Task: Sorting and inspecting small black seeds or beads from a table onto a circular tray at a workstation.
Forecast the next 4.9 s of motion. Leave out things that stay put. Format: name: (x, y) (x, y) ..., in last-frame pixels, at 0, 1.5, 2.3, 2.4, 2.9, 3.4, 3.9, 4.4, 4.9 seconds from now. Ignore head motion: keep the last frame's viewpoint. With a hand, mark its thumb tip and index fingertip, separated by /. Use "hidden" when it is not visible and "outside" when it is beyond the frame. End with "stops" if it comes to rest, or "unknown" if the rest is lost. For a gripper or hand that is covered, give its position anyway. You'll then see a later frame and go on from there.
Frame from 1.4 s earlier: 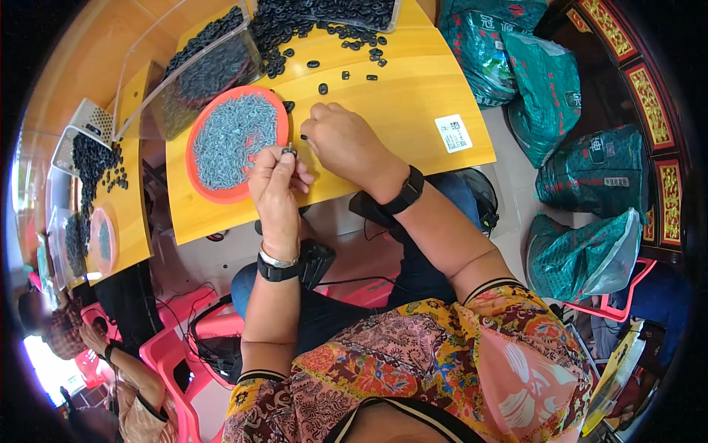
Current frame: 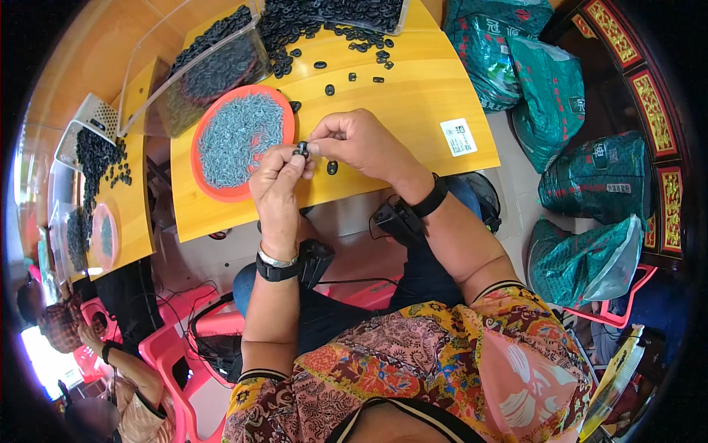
black oval plastic shell: hidden hidden hidden hidden (321, 147) (312, 158) (311, 146) (308, 150) (312, 141)
right hand: (311, 148)/(312, 150) (313, 152)/(318, 154) (310, 159)/(312, 155) (311, 158)/(313, 156) (331, 152)/(336, 150) (320, 157)/(313, 153) (317, 144)/(308, 137) (315, 150)/(311, 146) (322, 133)/(319, 136)

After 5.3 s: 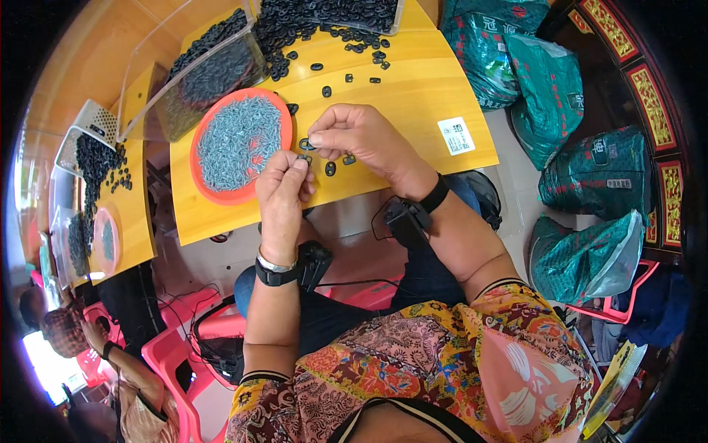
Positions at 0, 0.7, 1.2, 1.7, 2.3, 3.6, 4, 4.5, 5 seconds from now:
black oval plastic shell: (308, 144) (306, 145) (301, 151) (302, 152) (301, 152) (306, 154) (306, 156) (297, 155) (299, 158)
left hand: (299, 160)/(306, 170) (299, 161)/(305, 174) (298, 161)/(307, 172) (297, 159)/(305, 171) (293, 160)/(304, 170) (300, 162)/(312, 172) (307, 166)/(300, 151) (300, 164)/(295, 153) (300, 167)/(295, 155)
right hand: (315, 139)/(313, 139) (313, 145)/(310, 140) (311, 151)/(306, 146) (312, 154)/(307, 149) (309, 159)/(305, 150) (315, 164)/(308, 151) (319, 162)/(306, 151) (309, 165)/(295, 150) (311, 166)/(295, 152)

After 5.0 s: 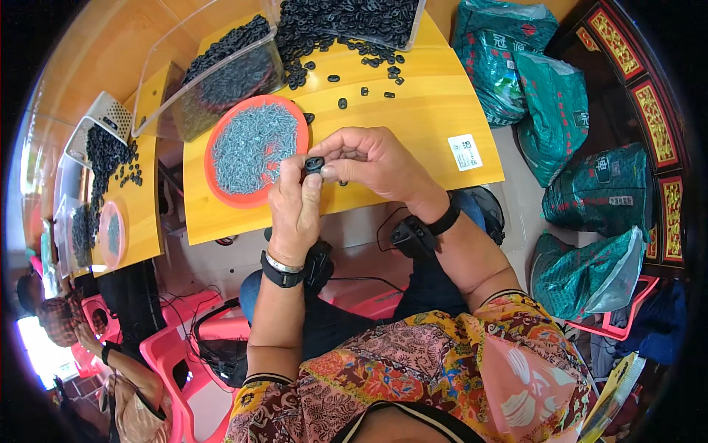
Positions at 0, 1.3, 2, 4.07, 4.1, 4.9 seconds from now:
left hand: (314, 173)/(310, 161) (327, 177)/(320, 169) (279, 157)/(280, 158) (297, 167)/(309, 171) (298, 168)/(310, 171) (284, 163)/(296, 167)
right hand: (325, 172)/(311, 158) (330, 163)/(328, 167) (330, 87)/(331, 82) (308, 163)/(304, 161) (309, 163)/(306, 161) (352, 179)/(344, 168)

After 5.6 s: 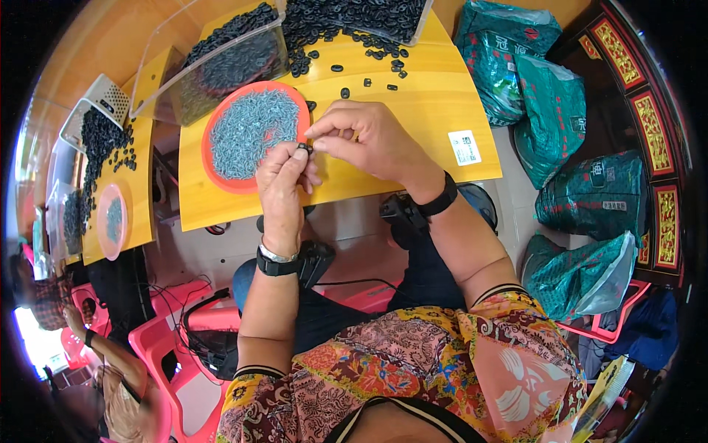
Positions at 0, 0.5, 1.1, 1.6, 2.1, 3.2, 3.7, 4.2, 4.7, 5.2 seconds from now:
black oval plastic shell: hidden hidden hidden hidden hidden hidden hidden (335, 127) (336, 124) (322, 114)
small black plastic insert: (304, 147) (306, 153) (222, 146) (237, 143) (264, 144) (290, 154) stops
left hand: (299, 151)/(310, 154) (304, 154)/(314, 159) (218, 150)/(228, 149) (234, 146)/(243, 147) (261, 147)/(272, 152) (289, 161)/(294, 167) (290, 161)/(298, 167) (284, 156)/(292, 163) stops
right hand: (322, 145)/(314, 139) (319, 155)/(312, 148) (290, 136)/(291, 131) (272, 128)/(273, 125) (291, 124)/(289, 123) (295, 145)/(294, 147) (297, 145)/(293, 146) (350, 114)/(342, 108) (341, 124)/(337, 119) (324, 118)/(316, 113)

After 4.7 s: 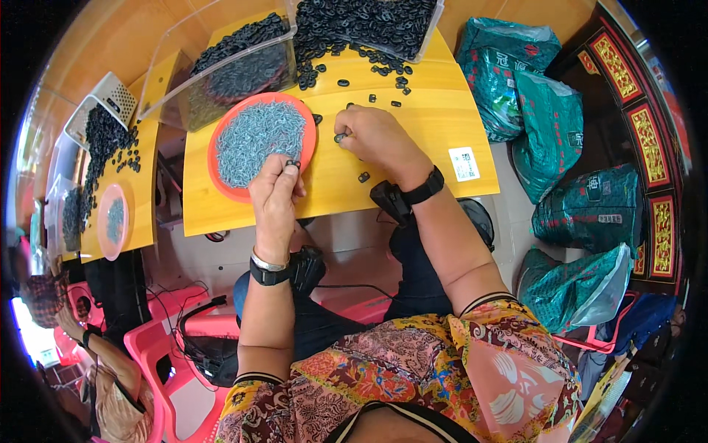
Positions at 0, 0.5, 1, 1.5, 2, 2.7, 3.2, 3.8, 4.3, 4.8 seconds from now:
black oval plastic shell: (340, 137) (327, 128) (324, 127) (322, 129) (314, 136) (316, 134) (304, 152) (294, 155) (297, 146) (297, 149)
right hand: (345, 137)/(341, 133) (329, 131)/(321, 126) (324, 133)/(316, 129) (323, 133)/(313, 123) (318, 143)/(308, 131) (328, 134)/(308, 129) (311, 156)/(296, 143) (305, 150)/(300, 148) (308, 144)/(302, 140) (307, 147)/(303, 143)

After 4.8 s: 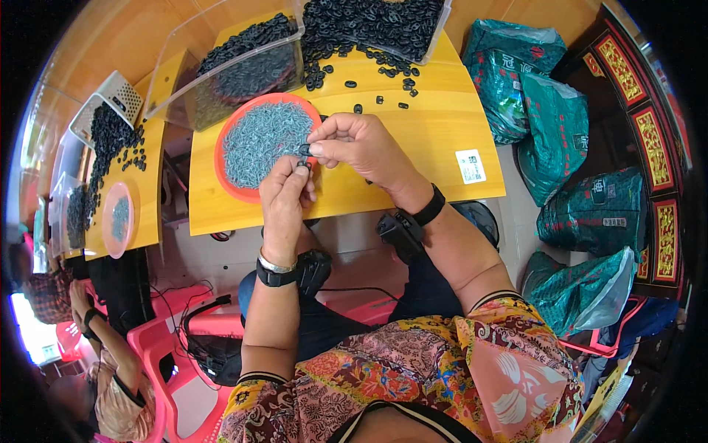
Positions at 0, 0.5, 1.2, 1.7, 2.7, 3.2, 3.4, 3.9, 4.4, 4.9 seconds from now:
black oval plastic shell: (305, 150) (304, 152) (304, 159) (306, 158) (303, 158) (303, 164) (304, 163) (304, 163) (308, 165) (312, 167)
right hand: (315, 148)/(311, 144) (314, 152)/(310, 147) (313, 164)/(305, 153) (312, 171)/(304, 155) (312, 175)/(301, 154) (311, 181)/(299, 161) (313, 178)/(300, 158) (318, 171)/(300, 159) (322, 173)/(300, 159) (323, 178)/(301, 158)

